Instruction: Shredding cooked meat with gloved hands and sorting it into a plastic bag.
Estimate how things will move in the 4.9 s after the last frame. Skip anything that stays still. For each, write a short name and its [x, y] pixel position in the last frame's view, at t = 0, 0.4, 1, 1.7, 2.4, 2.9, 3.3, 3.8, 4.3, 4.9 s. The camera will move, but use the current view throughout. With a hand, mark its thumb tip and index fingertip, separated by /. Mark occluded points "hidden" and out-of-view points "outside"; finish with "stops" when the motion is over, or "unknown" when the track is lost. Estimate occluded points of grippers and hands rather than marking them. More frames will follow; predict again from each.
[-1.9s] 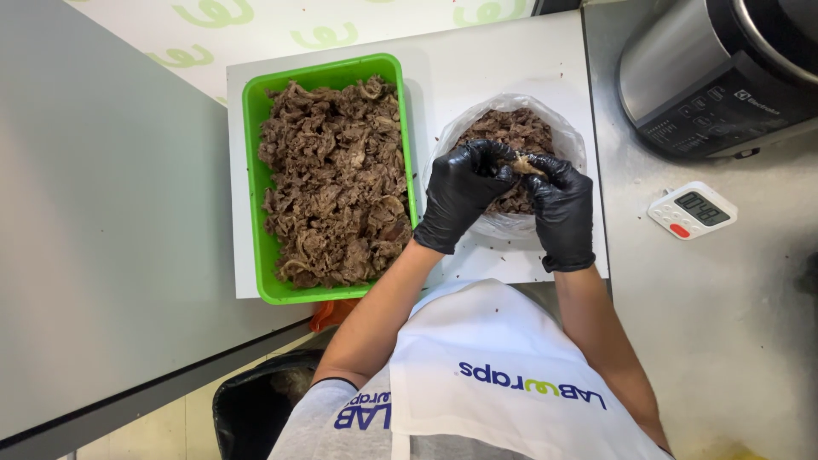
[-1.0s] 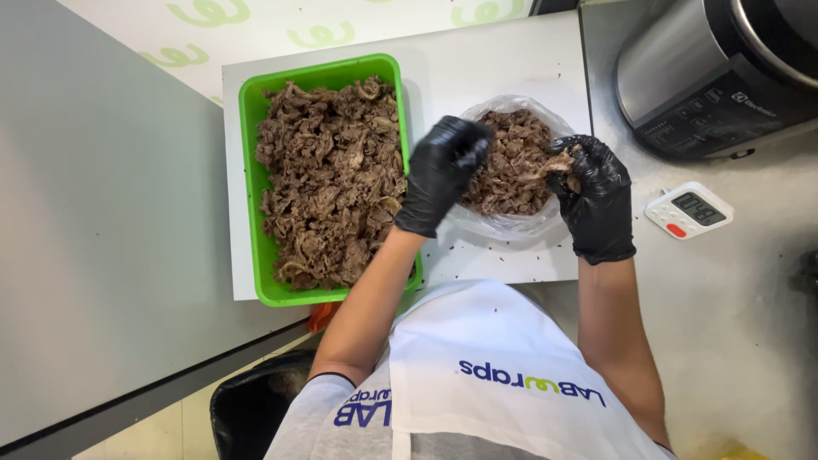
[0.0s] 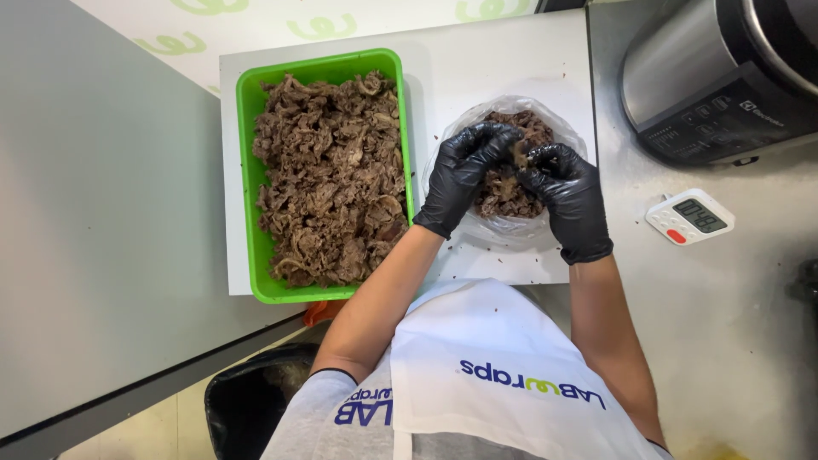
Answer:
fatty strip of cooked meat: [521, 153] [539, 156] [532, 166] [528, 158] [568, 158] hidden hidden hidden hidden hidden
piece of cooked meat: hidden hidden hidden hidden hidden hidden hidden hidden [373, 232] [489, 182]
left hand: [512, 135]/[514, 129] [516, 172]/[516, 152] [512, 155]/[501, 152] [529, 180]/[525, 165] [485, 168]/[502, 154] [379, 192]/[391, 173] [214, 373]/[199, 364] [258, 318]/[262, 311] [349, 253]/[351, 222] [496, 187]/[481, 168]
right hand: [516, 173]/[529, 162] [537, 157]/[548, 149] [539, 162]/[538, 142] [529, 169]/[542, 147] [570, 174]/[581, 143] [394, 229]/[388, 215] [359, 205]/[357, 196] [329, 266]/[300, 242] [383, 241]/[391, 215] [503, 192]/[520, 184]

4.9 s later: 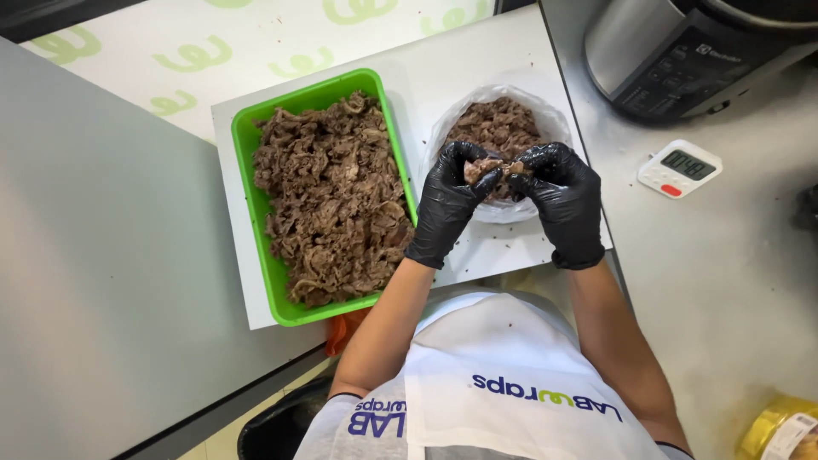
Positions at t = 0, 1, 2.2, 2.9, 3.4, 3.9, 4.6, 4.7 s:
piece of cooked meat: [492, 170] [495, 160] [484, 172] [492, 161] [487, 162] [471, 165] [492, 179] [485, 171]
left hand: [500, 173]/[483, 158] [501, 160]/[479, 161] [497, 171]/[493, 158] [487, 169]/[486, 152] [499, 168]/[488, 153] [470, 165]/[473, 155] [478, 155]/[496, 165] [468, 160]/[486, 150]
right hand: [507, 177]/[522, 166] [513, 162]/[511, 150] [499, 175]/[501, 158] [491, 166]/[504, 155] [497, 167]/[503, 164] [497, 170]/[493, 162] [506, 151]/[503, 151] [500, 159]/[494, 150]

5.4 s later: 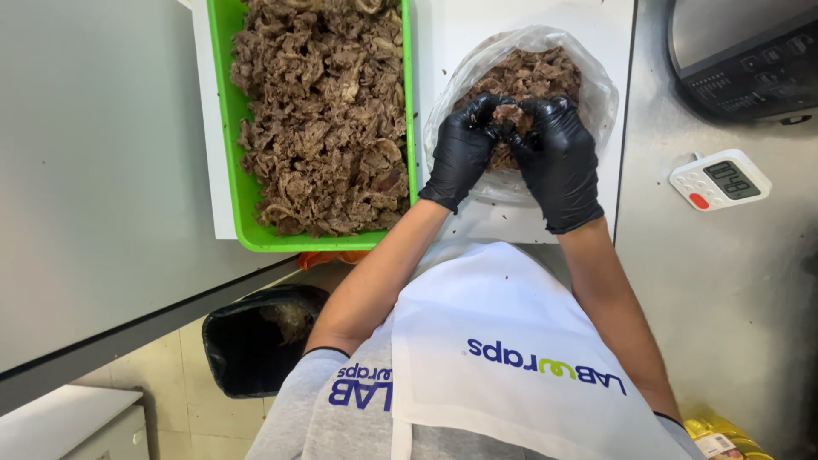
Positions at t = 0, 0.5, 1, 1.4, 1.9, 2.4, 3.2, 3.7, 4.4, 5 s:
piece of cooked meat: [510, 116] [523, 110] [509, 109] [512, 112] [519, 116] [535, 109] [546, 120] [536, 113] [548, 128] [558, 118]
left hand: [511, 117]/[510, 98] [516, 118]/[511, 105] [498, 118]/[501, 97] [509, 130]/[504, 107] [504, 128]/[514, 107] [506, 118]/[517, 90] [517, 127]/[537, 101] [506, 97]/[512, 81] [542, 126]/[543, 114] [521, 116]/[536, 101]
right hand: [510, 129]/[519, 103] [539, 119]/[538, 104] [541, 133]/[525, 102] [522, 129]/[522, 103] [550, 118]/[549, 97] [541, 120]/[543, 100] [549, 131]/[560, 112] [542, 138]/[560, 116] [548, 135]/[558, 122] [579, 133]/[593, 117]

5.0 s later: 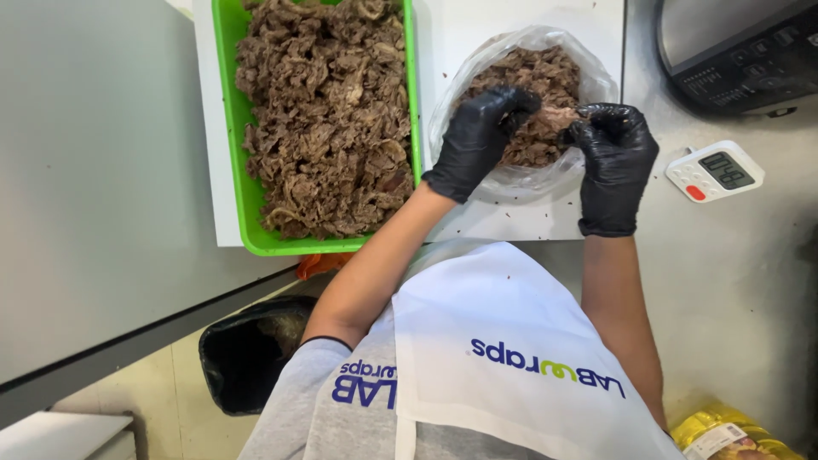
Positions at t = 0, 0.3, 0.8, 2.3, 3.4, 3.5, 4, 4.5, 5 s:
piece of cooked meat: [557, 116] [556, 117] [574, 116] hidden hidden hidden hidden hidden hidden
clump of cooked meat: hidden hidden hidden [338, 147] [491, 119] [523, 115] [555, 109] [555, 103] [574, 92]
left hand: [522, 115]/[536, 100] [534, 130]/[551, 105] [519, 107]/[535, 95] [353, 168]/[360, 146] [473, 128]/[469, 84] [512, 125]/[510, 79] [549, 106]/[545, 88] [543, 96]/[539, 76] [562, 97]/[560, 77]
right hand: [578, 131]/[591, 114] [559, 126]/[572, 115] [593, 128]/[616, 111] [495, 155]/[489, 139] [494, 134]/[510, 92] [517, 137]/[536, 89] [553, 112]/[569, 100] [536, 110]/[555, 79] [569, 87]/[588, 84]

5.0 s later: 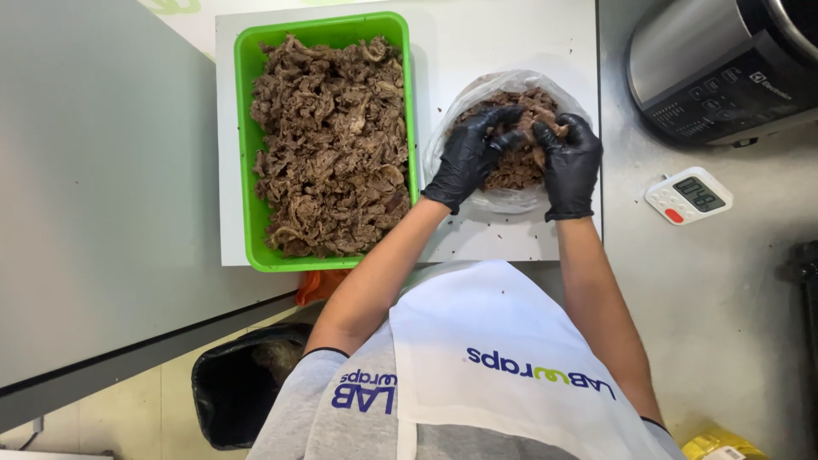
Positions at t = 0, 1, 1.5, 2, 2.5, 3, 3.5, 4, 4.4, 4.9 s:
clump of cooked meat: [538, 125] [533, 127] [546, 128] [519, 128] [518, 132] [534, 130] [530, 128] [531, 125] [529, 132] [537, 135]
left hand: [527, 129]/[525, 112] [523, 129]/[526, 112] [528, 130]/[533, 113] [522, 153]/[509, 121] [502, 133]/[511, 118] [507, 132]/[507, 118] [528, 140]/[529, 113] [511, 140]/[516, 121] [531, 140]/[544, 108] [516, 120]/[521, 103]
right hand: [534, 121]/[551, 119] [524, 130]/[530, 122] [549, 145]/[548, 105] [521, 123]/[531, 118] [531, 127]/[528, 124] [535, 127]/[544, 117] [522, 137]/[532, 115] [529, 126]/[536, 115] [534, 143]/[516, 109] [534, 127]/[542, 126]

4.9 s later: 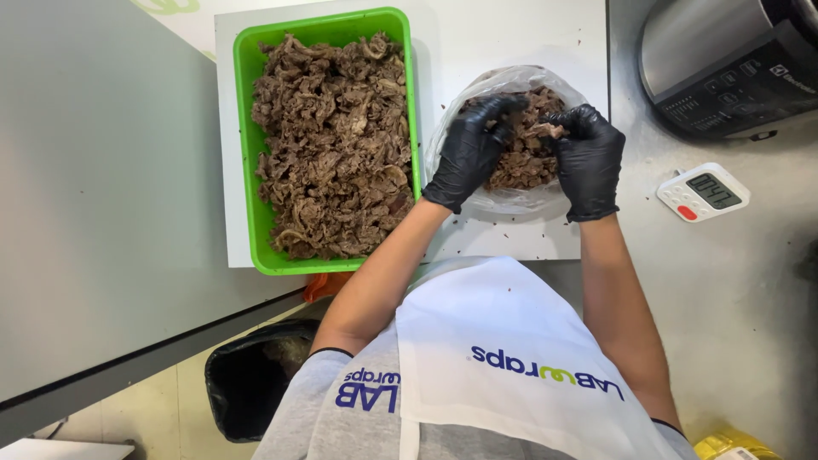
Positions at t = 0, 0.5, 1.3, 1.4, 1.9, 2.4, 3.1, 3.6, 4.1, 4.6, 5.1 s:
left hand: [522, 116]/[527, 98] [520, 125]/[538, 104] [522, 158]/[513, 156] [518, 151]/[513, 148] [519, 148]/[519, 134] [501, 138]/[508, 112] [523, 153]/[517, 128] [498, 93]/[502, 86] [335, 191]/[328, 176] [300, 236]/[282, 204] [278, 194]/[264, 168]
right hand: [541, 122]/[550, 121] [555, 132]/[537, 99] [541, 153]/[541, 148] [535, 154]/[540, 148] [523, 149]/[528, 133] [541, 149]/[544, 128] [532, 148]/[540, 142] [542, 107]/[543, 113] [547, 161]/[542, 152] [476, 173]/[470, 161] [310, 226]/[287, 171]

